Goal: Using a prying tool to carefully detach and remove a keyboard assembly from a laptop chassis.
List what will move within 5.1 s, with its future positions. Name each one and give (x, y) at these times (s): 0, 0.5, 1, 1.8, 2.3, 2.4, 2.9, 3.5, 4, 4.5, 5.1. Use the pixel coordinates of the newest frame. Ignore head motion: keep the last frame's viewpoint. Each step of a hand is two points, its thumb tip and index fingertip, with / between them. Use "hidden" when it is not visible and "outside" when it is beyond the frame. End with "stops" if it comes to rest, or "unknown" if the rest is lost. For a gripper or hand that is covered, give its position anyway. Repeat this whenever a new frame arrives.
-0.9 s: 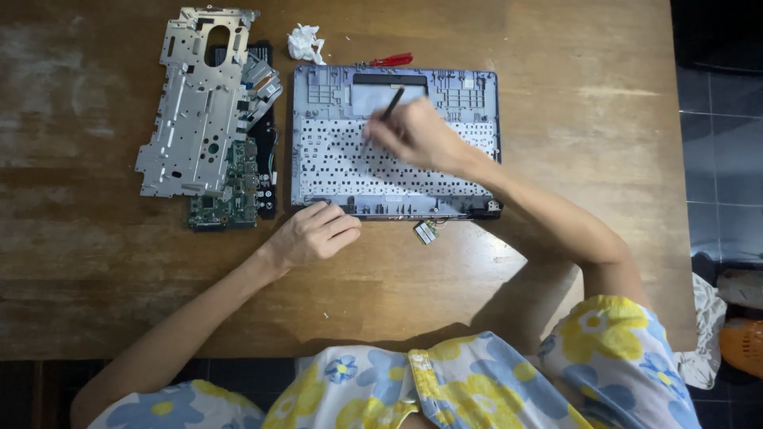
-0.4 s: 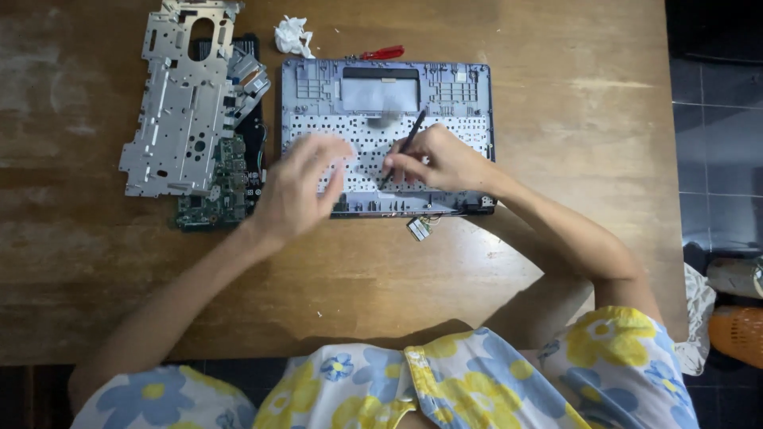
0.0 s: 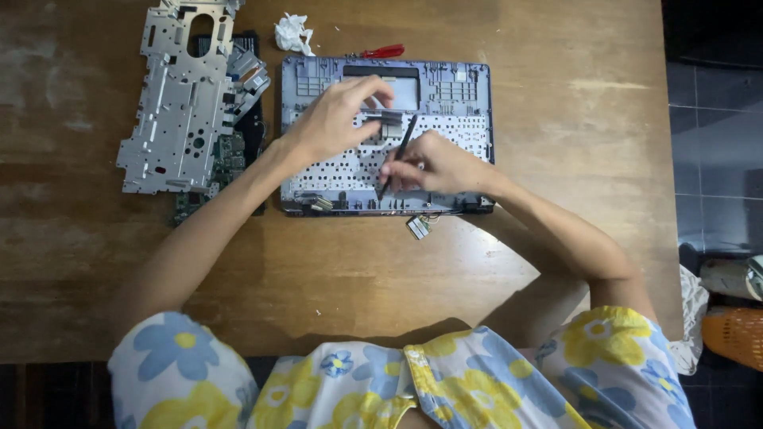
thin black pen-like tool: (398, 155) (413, 110) (453, 97) (488, 93) (492, 133) (493, 130) (507, 113) (422, 85) (384, 67) (382, 63) (378, 70)
flat keyboard ribbon cable: (386, 120) (385, 94) (388, 94) (388, 96) (389, 97) (389, 96) (388, 97) (384, 124) stops
left hand: (378, 123)/(390, 104) (374, 86)/(385, 81) (373, 85)/(386, 79) (373, 90)/(386, 81) (375, 91)/(385, 84) (375, 91)/(385, 84) (376, 91)/(387, 84) (388, 159)/(400, 160) (392, 162)/(406, 156) stops
right hand: (382, 176)/(381, 187) (391, 118)/(390, 134) (437, 102)/(428, 108) (467, 105)/(462, 115) (478, 156)/(478, 172) (478, 150)/(477, 158) (489, 124)/(484, 142) (405, 99)/(403, 96) (362, 83)/(360, 81) (354, 73)/(351, 78) (357, 84)/(355, 88)

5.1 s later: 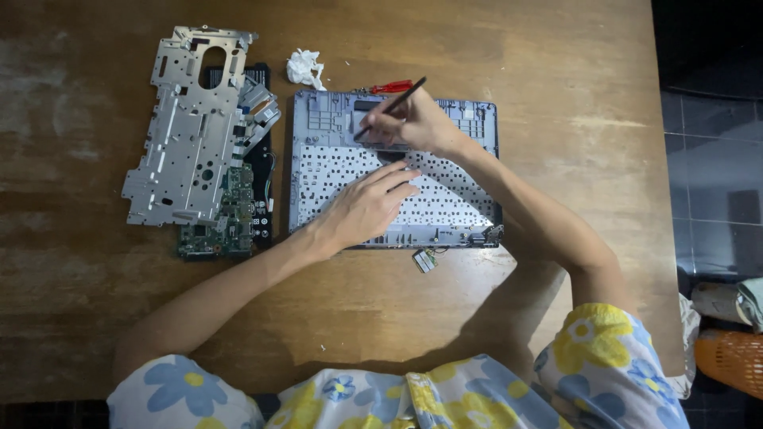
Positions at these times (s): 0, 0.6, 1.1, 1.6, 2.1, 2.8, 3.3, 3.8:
thin black pen-like tool: (390, 108) (391, 97) (398, 120) (423, 122) (436, 108) (415, 107) (410, 94) (399, 95)
right hand: (369, 122)/(366, 124) (390, 107)/(398, 114) (391, 129)/(392, 131) (411, 133)/(407, 132) (431, 117)/(432, 113) (405, 115)/(415, 124) (402, 103)/(413, 118) (392, 108)/(399, 115)

